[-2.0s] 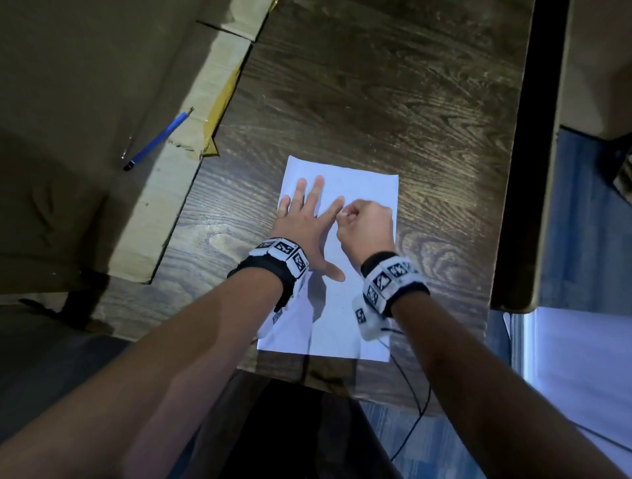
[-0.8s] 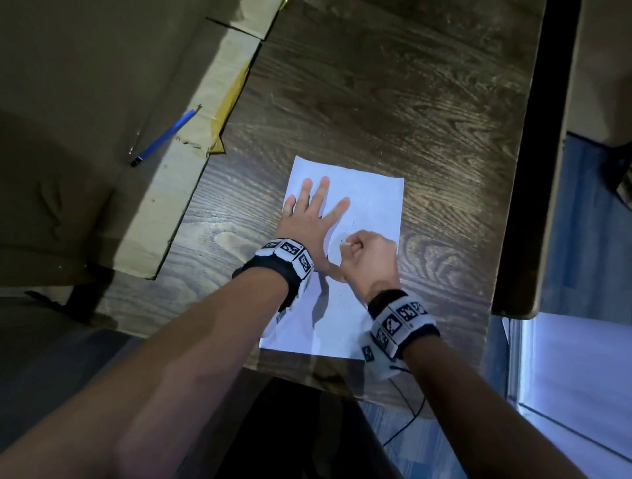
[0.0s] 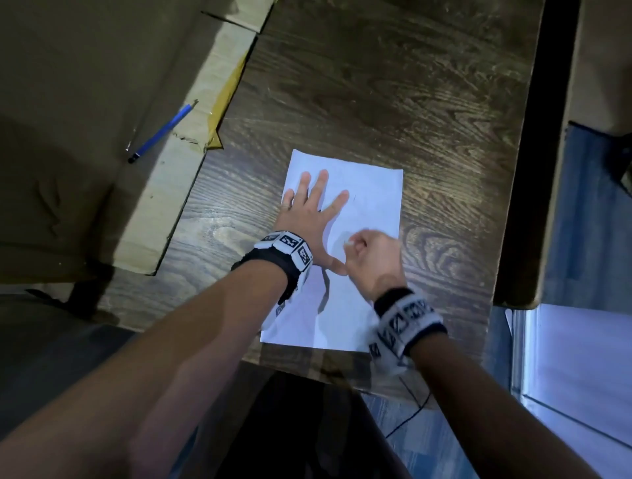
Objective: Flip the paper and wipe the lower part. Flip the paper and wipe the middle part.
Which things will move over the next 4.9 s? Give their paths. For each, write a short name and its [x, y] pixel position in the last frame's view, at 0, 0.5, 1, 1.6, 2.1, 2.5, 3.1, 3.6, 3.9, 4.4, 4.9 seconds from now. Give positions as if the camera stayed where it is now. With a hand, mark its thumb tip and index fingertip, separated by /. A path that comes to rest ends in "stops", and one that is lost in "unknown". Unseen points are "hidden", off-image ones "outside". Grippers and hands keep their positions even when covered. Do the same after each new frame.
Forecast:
white sheet of paper: [338, 246] [341, 243] [340, 250] [353, 236] [348, 233] stops
small white eraser: [349, 243] [354, 225] [371, 257] [386, 247] [361, 241] [360, 220] [360, 221] [358, 235] [358, 228] [357, 244] [346, 223]
left hand: [345, 270]/[344, 190] [349, 274]/[343, 188] [348, 217]/[329, 176] [288, 231]/[260, 242] [360, 275]/[356, 207] [361, 281]/[363, 203] [361, 279]/[363, 201] [359, 279]/[362, 201] [360, 278]/[360, 200] [358, 278]/[359, 200] [341, 275]/[348, 198]
right hand: [351, 244]/[349, 247] [359, 228]/[356, 227] [378, 257]/[376, 258] [389, 246]/[389, 246] [365, 241]/[364, 242] [364, 224]/[361, 230] [362, 225]/[361, 232] [360, 236]/[358, 241] [361, 230]/[359, 234] [359, 247]/[358, 251] [350, 225]/[347, 229]

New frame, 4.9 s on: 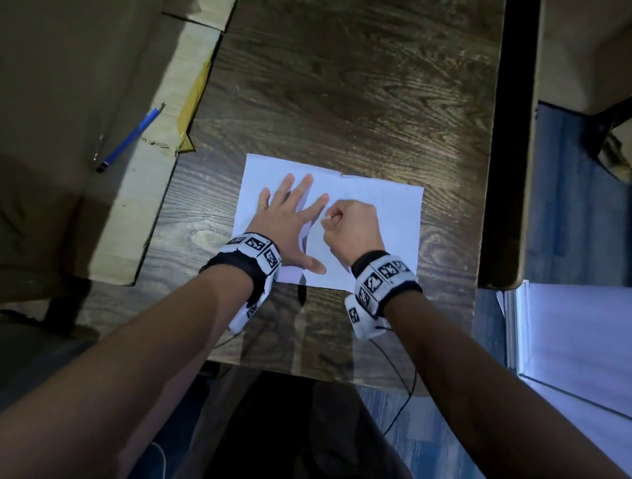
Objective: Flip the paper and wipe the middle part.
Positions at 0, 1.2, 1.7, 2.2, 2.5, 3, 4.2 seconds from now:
small white eraser: [326, 217] [330, 220] [322, 244] [314, 220] [317, 218] [316, 238] [323, 205]
right hand: [330, 219]/[327, 224] [334, 222]/[332, 224] [325, 248]/[323, 251] [317, 222]/[315, 229] [320, 223]/[318, 230] [318, 240]/[317, 245] [324, 207]/[324, 212]

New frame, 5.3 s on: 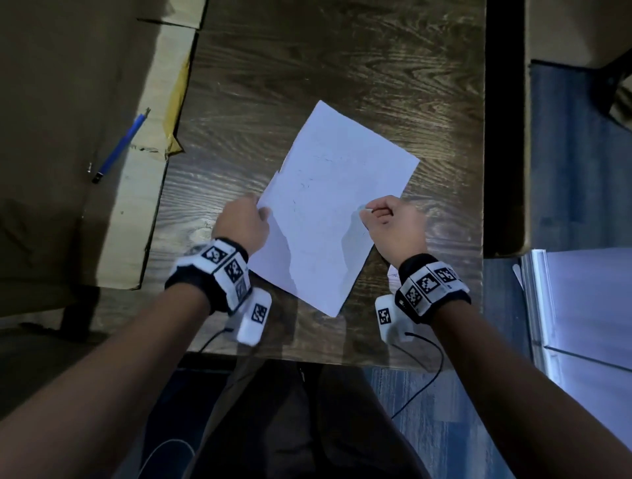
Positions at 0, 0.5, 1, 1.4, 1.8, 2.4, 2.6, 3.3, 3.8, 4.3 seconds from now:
white sheet of paper: [330, 202] [327, 199] [327, 189] [326, 190] [325, 190] [325, 190] [325, 190] [325, 187] [325, 187] [329, 191]
small white eraser: [365, 209] [362, 208] [359, 211] [353, 211] [351, 208] [350, 215] [350, 189] [356, 189] [362, 192] [373, 237]
left hand: [264, 204]/[253, 210] [292, 230]/[274, 191] [350, 252]/[349, 175] [349, 252]/[349, 173] [349, 252]/[348, 173] [348, 251]/[348, 173] [350, 253]/[349, 173] [353, 253]/[348, 173] [354, 256]/[351, 173] [363, 262]/[361, 194]
right hand: [366, 209]/[369, 210] [365, 209]/[365, 210] [361, 212]/[361, 212] [354, 212]/[353, 212] [352, 206]/[351, 208] [350, 214]/[350, 216] [353, 189]/[353, 192] [361, 188]/[359, 192] [365, 191]/[363, 192] [373, 237]/[373, 234]

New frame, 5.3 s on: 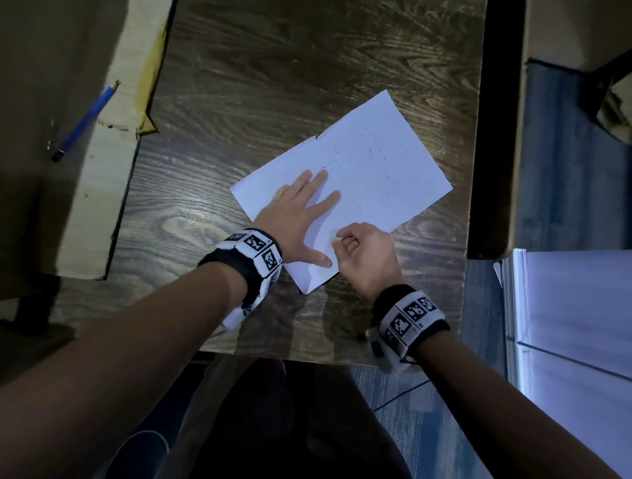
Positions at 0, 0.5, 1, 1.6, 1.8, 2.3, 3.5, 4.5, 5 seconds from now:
white sheet of paper: [342, 189] [342, 188] [341, 189] [341, 188] [341, 189] [341, 187] [342, 188] [366, 167] [336, 179]
small white eraser: [338, 239] [334, 207] [323, 234] [328, 204] [324, 211] [327, 202] [329, 227] [373, 206] [368, 200]
left hand: [331, 263]/[337, 191] [331, 265]/[334, 186] [330, 264]/[329, 181] [332, 265]/[324, 178] [331, 265]/[324, 178] [332, 265]/[324, 177] [332, 264]/[323, 177] [295, 177]/[280, 167] [299, 234]/[284, 185]
right hand: [337, 237]/[338, 235] [336, 209]/[336, 211] [323, 237]/[324, 240] [328, 205]/[327, 208] [323, 211]/[324, 215] [328, 204]/[326, 207] [331, 230]/[332, 234] [372, 207]/[374, 209] [369, 199]/[369, 199]

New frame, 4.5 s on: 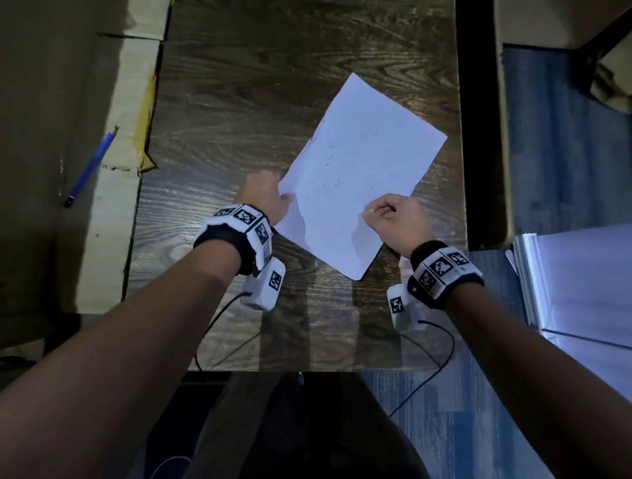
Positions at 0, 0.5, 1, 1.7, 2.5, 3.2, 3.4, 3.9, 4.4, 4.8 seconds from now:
white sheet of paper: [357, 175] [328, 190] stops
small white eraser: [367, 211] [362, 206] [323, 235] [322, 243] [317, 227] [319, 229] [318, 221] [322, 243] [319, 217] [321, 207]
left hand: [290, 193]/[275, 186] [299, 247]/[280, 202] [324, 279]/[314, 195] [323, 278]/[313, 194] [323, 278]/[315, 194] [327, 259]/[315, 182] [329, 261]/[315, 184] [325, 257]/[315, 182] [329, 261]/[315, 184] [329, 261]/[315, 184]
right hand: [367, 212]/[369, 214] [363, 205]/[363, 205] [323, 235]/[324, 234] [324, 244]/[323, 243] [319, 228]/[319, 230] [319, 229]/[320, 233] [320, 221]/[319, 226] [321, 244]/[322, 245] [322, 217]/[321, 221] [324, 208]/[323, 211]

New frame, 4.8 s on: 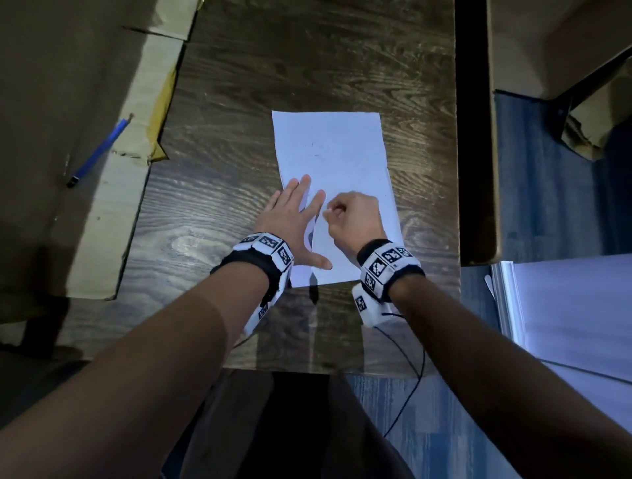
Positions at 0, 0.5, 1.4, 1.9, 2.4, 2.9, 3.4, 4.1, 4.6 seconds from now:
white sheet of paper: [336, 194] [337, 193] [331, 169] [331, 168] [331, 170] [331, 170] [331, 170] [330, 170] [331, 175]
small white eraser: [327, 210] [339, 242] [348, 205] [344, 187] [348, 213] [349, 201] [353, 189] [363, 218] [355, 209]
left hand: [330, 264]/[322, 189] [332, 264]/[322, 188] [326, 233]/[315, 161] [348, 236]/[339, 170] [347, 236]/[339, 170] [350, 237]/[340, 170] [350, 238]/[341, 170] [349, 239]/[340, 169] [353, 230]/[347, 167]
right hand: [330, 212]/[328, 215] [340, 243]/[340, 245] [347, 207]/[348, 209] [347, 187]/[346, 192] [350, 215]/[349, 220] [351, 200]/[350, 203] [355, 190]/[353, 194] [365, 219]/[364, 222] [358, 210]/[355, 212]

